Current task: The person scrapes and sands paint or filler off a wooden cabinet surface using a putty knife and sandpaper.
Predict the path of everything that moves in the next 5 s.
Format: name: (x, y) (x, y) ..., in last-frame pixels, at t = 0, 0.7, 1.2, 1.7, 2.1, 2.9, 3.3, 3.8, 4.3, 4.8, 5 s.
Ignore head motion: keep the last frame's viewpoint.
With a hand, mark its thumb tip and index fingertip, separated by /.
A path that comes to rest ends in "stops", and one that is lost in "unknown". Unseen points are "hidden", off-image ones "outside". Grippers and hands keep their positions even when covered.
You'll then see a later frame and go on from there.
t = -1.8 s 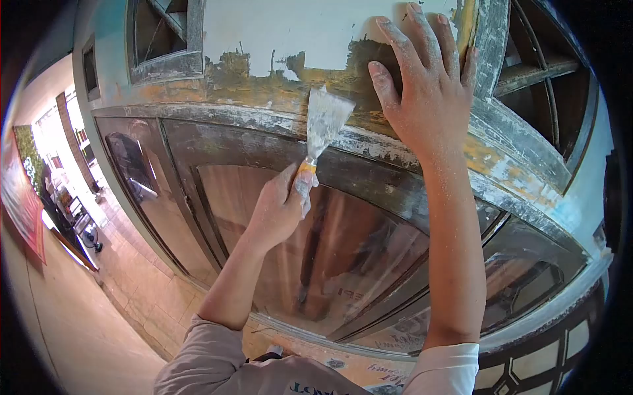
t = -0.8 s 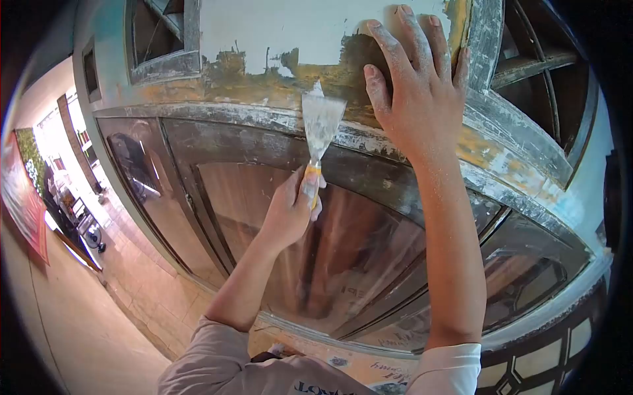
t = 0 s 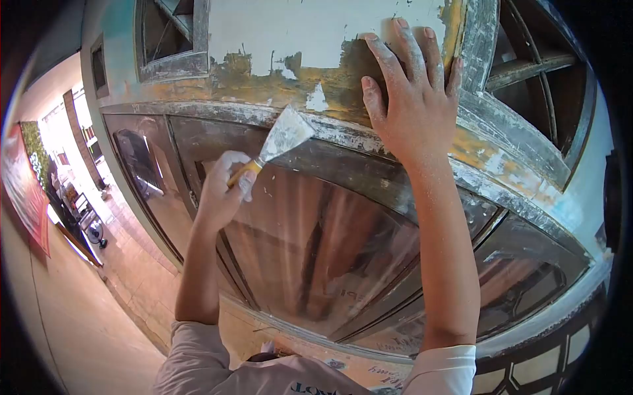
putty knife with yellow handle: (269, 152) (260, 85) (261, 86) (283, 149) (312, 154) (242, 154) (217, 121) (222, 115) (249, 112) (337, 192) (348, 203)
left hand: (252, 169)/(248, 166) (231, 81)/(219, 67) (236, 88)/(225, 66) (272, 165)/(267, 159) (306, 165)/(304, 175) (233, 163)/(237, 173) (206, 128)/(193, 137) (210, 125)/(194, 131) (236, 121)/(218, 127) (310, 208)/(314, 194) (317, 221)/(316, 203)
right hand: (370, 75)/(367, 37) (369, 81)/(368, 41) (369, 81)/(369, 41) (369, 81)/(368, 42) (367, 83)/(369, 46) (369, 86)/(370, 47) (369, 88)/(372, 51) (370, 89)/(373, 51) (370, 88)/(374, 51) (308, 221)/(317, 198) (328, 223)/(318, 202)

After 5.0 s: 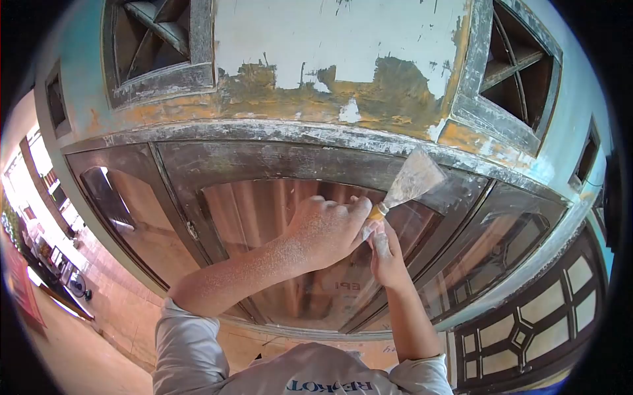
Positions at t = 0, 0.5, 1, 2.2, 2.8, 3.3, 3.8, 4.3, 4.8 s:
putty knife with yellow handle: (388, 201) (362, 193) (362, 176) (354, 173) (352, 174) (352, 172) (355, 170) stops
left hand: (366, 223)/(356, 207) (332, 182)/(309, 163) (294, 74)/(314, 41) (300, 72)/(309, 38) (302, 73)/(309, 38) (299, 71)/(306, 37) stops
right hand: (375, 223)/(355, 206) (379, 205)/(354, 203) (363, 195)/(355, 178) (353, 188)/(365, 148) stops

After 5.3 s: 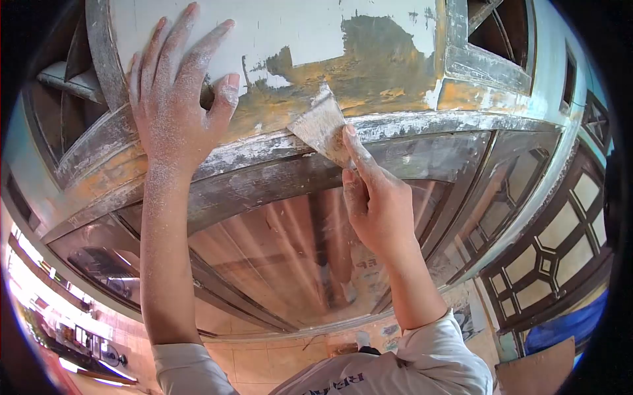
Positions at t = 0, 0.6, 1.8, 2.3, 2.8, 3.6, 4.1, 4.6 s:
putty knife with yellow handle: (343, 161) (341, 159) (332, 166) (338, 177) (352, 169) (348, 170) (348, 176) (355, 181)
right hand: (350, 177)/(348, 128) (347, 172)/(345, 125) (341, 184)/(341, 129) (343, 192)/(342, 141) (356, 183)/(356, 135) (354, 188)/(352, 134) (354, 189)/(351, 140) (355, 198)/(357, 149)

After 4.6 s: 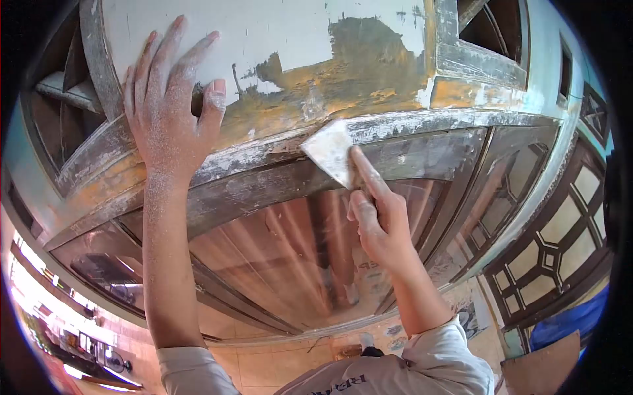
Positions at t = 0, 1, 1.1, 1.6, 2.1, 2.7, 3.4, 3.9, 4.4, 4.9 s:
putty knife with yellow handle: (349, 183) (347, 144) (352, 167) (376, 178) (407, 175) (401, 163) (400, 149) (406, 164) stops
left hand: (212, 78)/(218, 38) (212, 78)/(214, 39) (209, 79)/(213, 39) (209, 76)/(213, 37) (279, 51)/outside (355, 32)/outside (344, 32)/outside (341, 34)/outside unknown
right hand: (350, 199)/(350, 151) (352, 155)/(338, 141) (355, 176)/(343, 163) (385, 182)/(362, 179) (412, 181)/(397, 172) (402, 166)/(392, 165) (403, 154)/(387, 155) (408, 169)/(393, 173) (412, 173)/(397, 177) (410, 166)/(393, 170)

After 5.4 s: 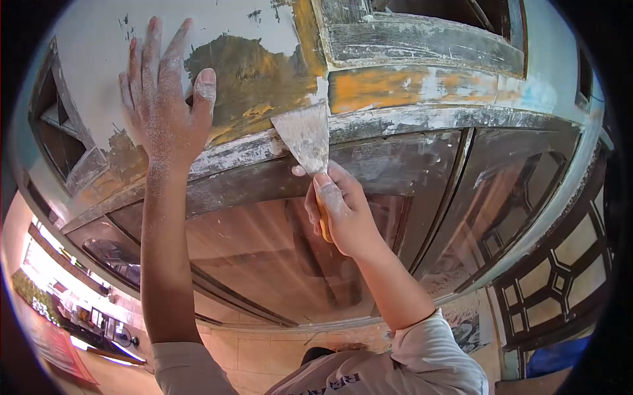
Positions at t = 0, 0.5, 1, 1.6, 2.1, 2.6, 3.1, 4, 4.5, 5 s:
putty knife with yellow handle: (318, 171) (317, 161) (321, 158) (318, 154) (325, 181) (329, 182) (325, 177) (329, 178) (318, 156) (328, 168)
right hand: (317, 171)/(294, 174) (319, 164)/(294, 169) (324, 160)/(298, 166) (320, 154)/(295, 161) (324, 185)/(302, 194) (330, 186)/(313, 205) (325, 179)/(312, 203) (329, 181)/(316, 205) (318, 159)/(305, 184) (328, 170)/(316, 193)

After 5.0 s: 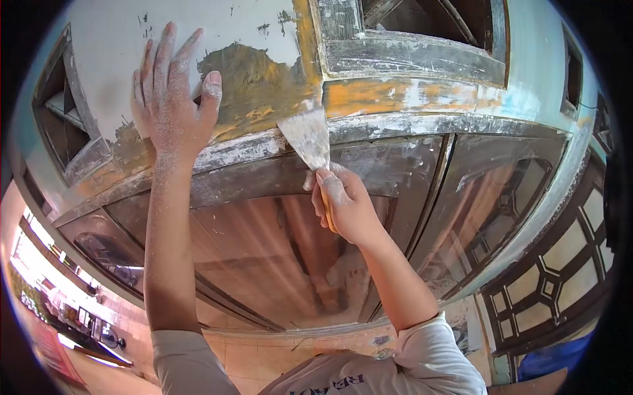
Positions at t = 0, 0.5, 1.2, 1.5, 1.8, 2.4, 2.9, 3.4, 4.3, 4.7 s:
putty knife with yellow handle: (319, 167) (395, 181) (380, 155) (378, 153) (377, 150) (376, 167) (375, 163) (392, 147) (355, 155) (334, 171)
left hand: (211, 69)/(200, 31) (213, 69)/(200, 29) (220, 76)/(203, 31) stops
right hand: (319, 169)/(308, 189) (396, 181)/(374, 188) (379, 151)/(364, 161) (377, 147)/(361, 157) (378, 146)/(360, 156) (376, 165)/(361, 177) (374, 162)/(360, 174) (390, 147)/(393, 161) (352, 157)/(353, 176) (329, 160)/(321, 179)

